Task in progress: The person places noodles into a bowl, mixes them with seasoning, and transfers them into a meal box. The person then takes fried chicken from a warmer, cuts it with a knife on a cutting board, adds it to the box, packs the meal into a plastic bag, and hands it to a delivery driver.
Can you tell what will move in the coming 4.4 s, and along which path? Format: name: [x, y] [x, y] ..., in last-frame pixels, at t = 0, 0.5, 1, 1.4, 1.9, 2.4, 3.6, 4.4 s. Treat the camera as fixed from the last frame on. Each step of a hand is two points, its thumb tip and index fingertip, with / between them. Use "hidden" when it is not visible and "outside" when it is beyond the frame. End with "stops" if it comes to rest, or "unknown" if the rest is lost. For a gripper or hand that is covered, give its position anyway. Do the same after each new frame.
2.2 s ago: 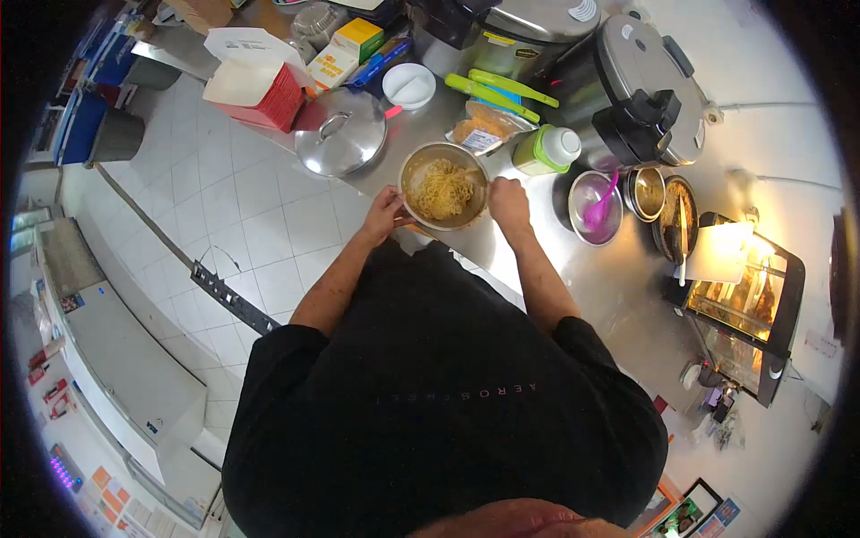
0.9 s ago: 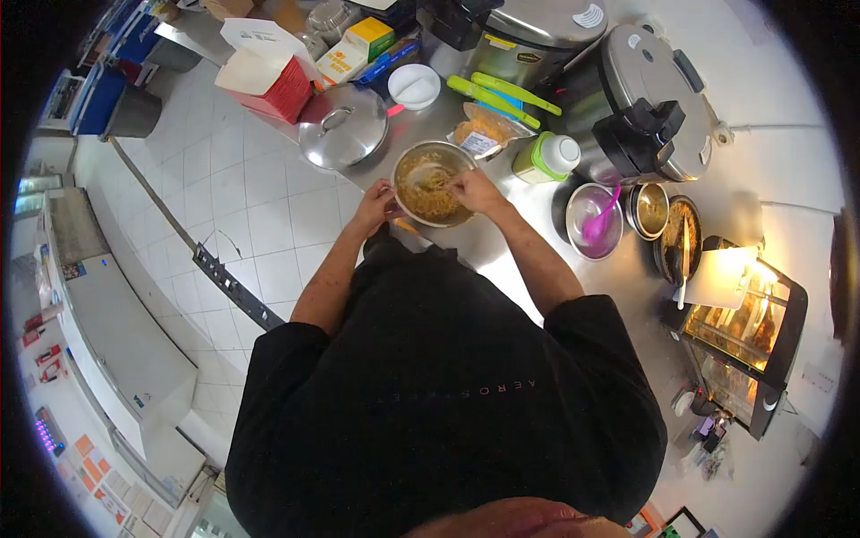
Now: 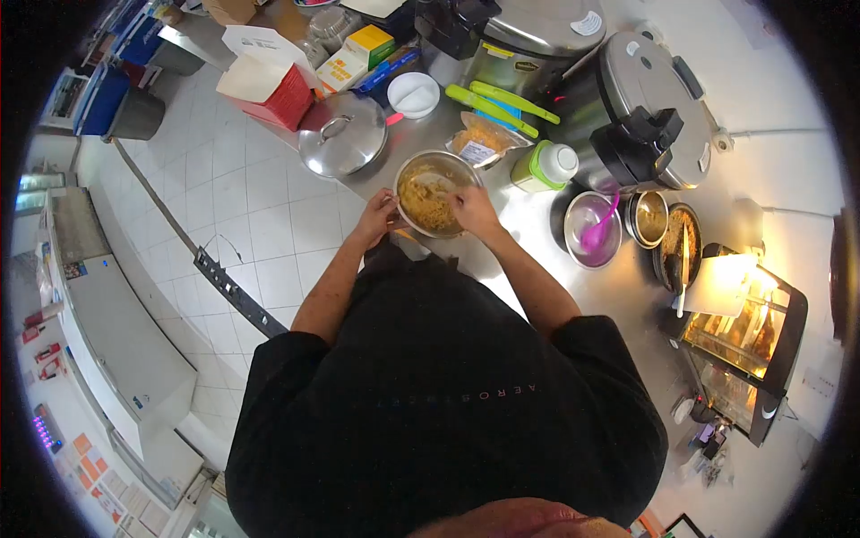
metal spoon: [445, 196] [440, 199] [437, 192] [460, 184] [457, 179] [455, 173] [470, 214] [470, 214]
left hand: [397, 196]/[398, 197] [395, 199]/[396, 200] [392, 198]/[392, 199] [393, 199]/[393, 201] [396, 199]/[398, 201] [386, 193]/[389, 195] [395, 184]/[389, 173] outside
right hand: [453, 199]/[455, 202] [461, 190]/[459, 189] [446, 193]/[448, 193] [462, 191]/[465, 193] [433, 175]/[433, 174] [463, 180]/[462, 176] [479, 224]/[486, 215] [435, 318]/[450, 331]

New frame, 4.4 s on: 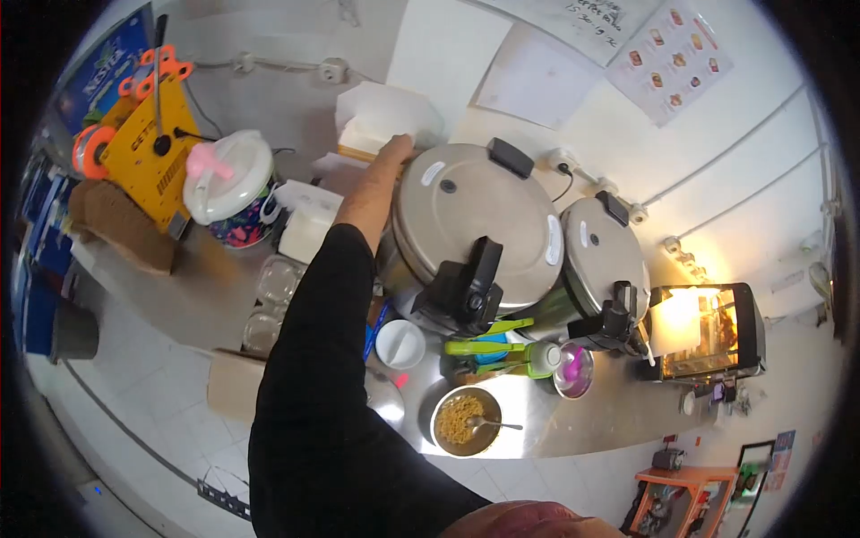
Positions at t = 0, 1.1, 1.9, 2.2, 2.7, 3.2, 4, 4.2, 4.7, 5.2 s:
steel mixing bowl: [466, 421] [466, 421] [468, 422] [477, 427] [502, 460] [574, 468] [580, 461] stops
yellow noodles: [460, 420] [460, 420] [460, 420] [460, 422] [489, 445] [553, 455] [541, 429] stops
metal spoon: [492, 424] [492, 424] [492, 424] [491, 426] [525, 471] [571, 477] [561, 459] [568, 460] [571, 459] [573, 452]
printed paper meal box: [376, 128] [662, 335] [555, 427] stops
left hand: [419, 153]/[403, 150] [623, 404]/[631, 386] [437, 430]/[434, 427] [452, 439]/[451, 435] [481, 476]/[479, 474] [559, 482]/[559, 482] [571, 463]/[568, 468] stops
right hand: [500, 499]/[514, 500] [619, 464]/[622, 414] [565, 441]/[578, 431] [508, 432]/[506, 426] [533, 485]/[531, 480] [579, 481]/[577, 476] [576, 464]/[574, 460] stops

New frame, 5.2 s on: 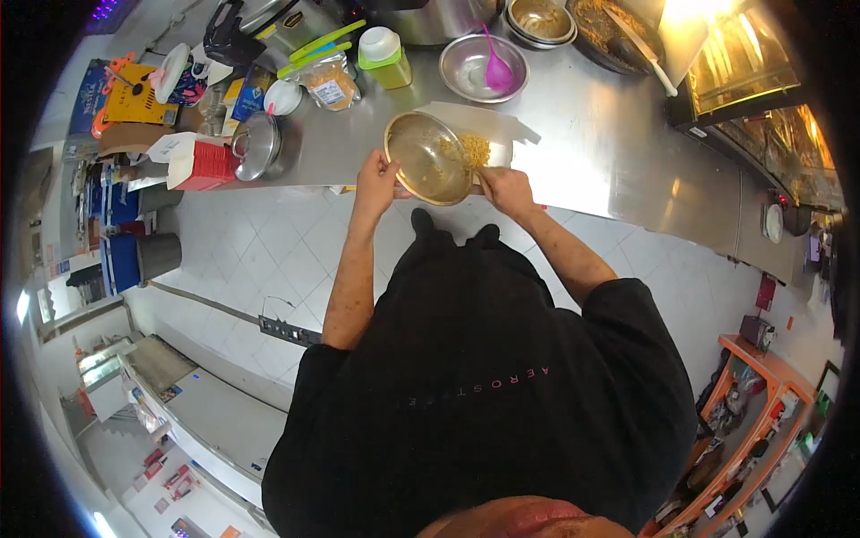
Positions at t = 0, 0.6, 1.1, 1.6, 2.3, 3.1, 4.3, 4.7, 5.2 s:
steel mixing bowl: [429, 159] [429, 162] [418, 167] [419, 164] [407, 162] [357, 169] [312, 138] stops
metal spoon: [465, 163] [456, 187] [454, 189] [475, 186] [472, 155] [469, 160] hidden hidden hidden
printed paper meal box: [484, 141] [484, 141] [484, 141] [484, 141] [484, 141] [484, 141] [499, 171] [596, 195] [725, 193]
left hand: [399, 160]/[395, 165] [402, 167]/[397, 175] [390, 173]/[384, 183] [393, 172]/[386, 180] [376, 167]/[370, 174] [324, 184]/[324, 188] [485, 166]/[473, 142] [600, 189]/[594, 180] [729, 174]/[720, 174]
right hand: [481, 183]/[480, 180] [488, 194]/[485, 187] [488, 189]/[487, 185] [500, 184]/[500, 180] [484, 175]/[483, 165] [484, 178]/[486, 176] [513, 193]/[519, 165] [630, 206]/[636, 201] [751, 206]/[745, 205]

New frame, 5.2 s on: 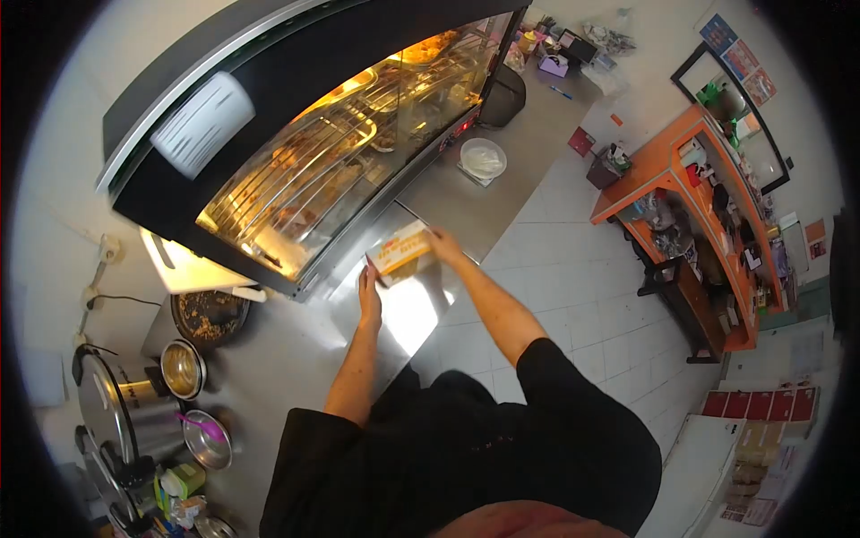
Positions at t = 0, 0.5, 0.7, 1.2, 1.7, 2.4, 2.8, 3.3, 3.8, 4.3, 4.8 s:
printed paper meal box: [402, 253] [412, 216] stops
white cutting board: [191, 266] [191, 266] [191, 266] [191, 266] [191, 266] [191, 266] [193, 250] [261, 418] [323, 380] stops
sliding glass warmer door: [296, 188] [296, 188] [296, 188] [296, 188] [296, 188] [296, 188] [296, 188] [296, 188] [296, 188] [368, 149] [455, 68]
left hand: [364, 272]/[369, 269] [390, 293]/[377, 292] [456, 225]/[442, 223] [423, 255]/[423, 253] [324, 394]/[310, 403] [219, 342]/[189, 328] [158, 227]/[161, 238] [204, 455]/[210, 442] [278, 336]/[251, 335] [371, 192]/[321, 197] [408, 336]/[389, 329]
right hand: [425, 231]/[426, 231] [493, 149]/[491, 147] [487, 149]/[484, 146] [410, 202]/[415, 213] [288, 362]/[282, 370] [340, 325]/[342, 321] [306, 325]/[317, 314] [437, 342]/[444, 340] [438, 317]/[442, 316] [474, 261]/[474, 261] [338, 122]/[335, 111]

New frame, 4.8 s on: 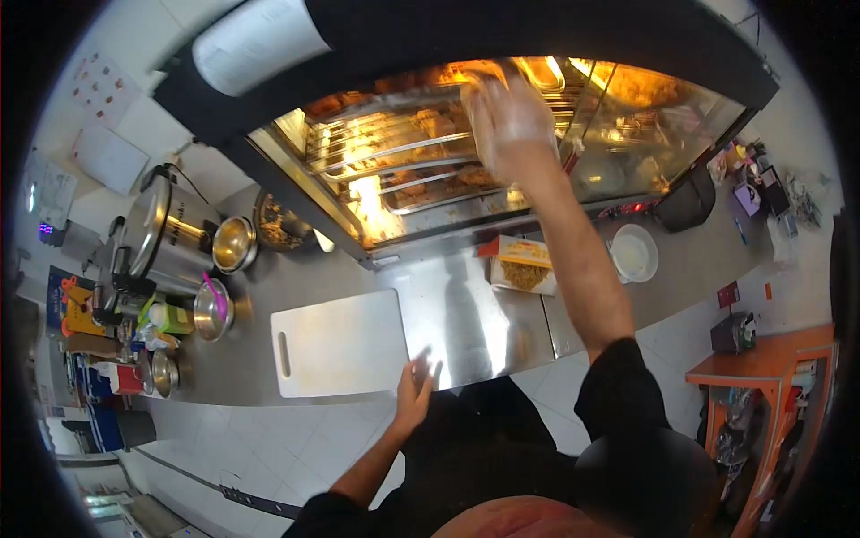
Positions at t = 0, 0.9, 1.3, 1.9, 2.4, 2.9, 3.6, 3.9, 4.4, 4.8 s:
white-handled kitchen knife: [321, 238] [321, 238] [321, 238] [321, 238] [321, 238] [321, 238] [321, 238] [324, 200] [325, 338] [350, 365]
fried chicken piece: hidden hidden hidden hidden hidden [522, 69] [334, 350] stops
left hand: [431, 378]/[420, 358] [362, 424]/[357, 416] [365, 424]/[364, 420] [375, 420]/[373, 414] [365, 430]/[364, 426] [352, 424]/[352, 420] [251, 406]/[251, 403] [241, 401]/[243, 397] [248, 328]/[248, 321] [311, 318]/[311, 310]
right hand: [486, 112]/[492, 98] [505, 40]/[512, 44] [517, 33]/[516, 40] [528, 31]/[521, 37] [527, 32]/[520, 38] [538, 53]/[524, 52] [308, 297]/[310, 289] [310, 212]/[322, 201] [322, 358]/[326, 353] [342, 380]/[344, 369]

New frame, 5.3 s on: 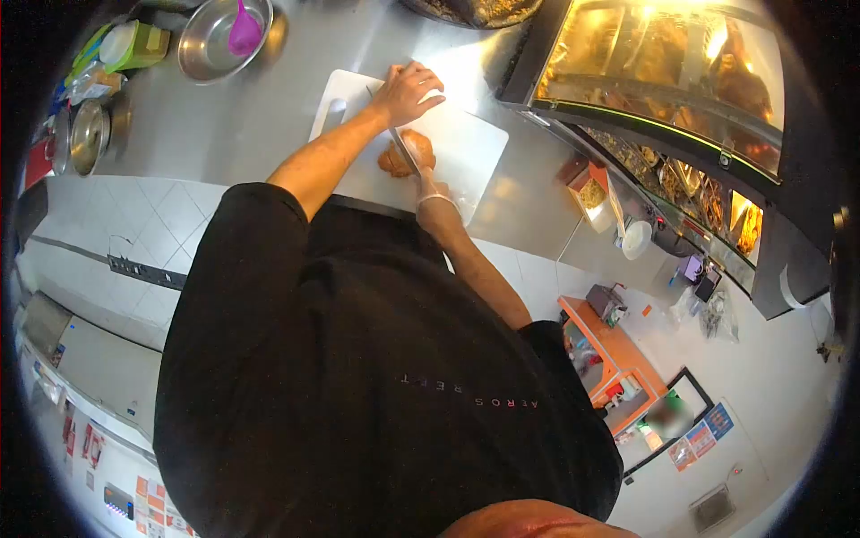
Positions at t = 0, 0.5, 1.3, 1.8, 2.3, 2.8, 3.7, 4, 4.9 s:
white cutting board: [410, 151] [410, 151] [410, 151] [410, 151] [410, 151] [408, 149] [340, 33] outside outside
white-handled kitchen knife: [407, 152] [431, 153] [430, 139] [458, 135] [458, 135] [458, 135] [495, 10] outside [521, 32]
fried chicken piece: [406, 153] [406, 153] [406, 153] [404, 145] [515, 186] [614, 214] [605, 212] stops
left hand: [445, 101]/[442, 92] [465, 102]/[463, 93] [474, 84]/[474, 77] [280, 122]/[280, 116] [304, 138]/[295, 130] [323, 146]/[309, 127] [240, 90]/[236, 77] [323, 6]/outside outside
right hand: [425, 196]/[425, 176] [444, 189]/[447, 179] [452, 184]/[459, 166] [382, 160]/[408, 135] [517, 180]/[516, 173] [608, 207]/[612, 208] [511, 109]/[511, 85] [413, 23]/[414, 15] [479, 141]/[483, 133]

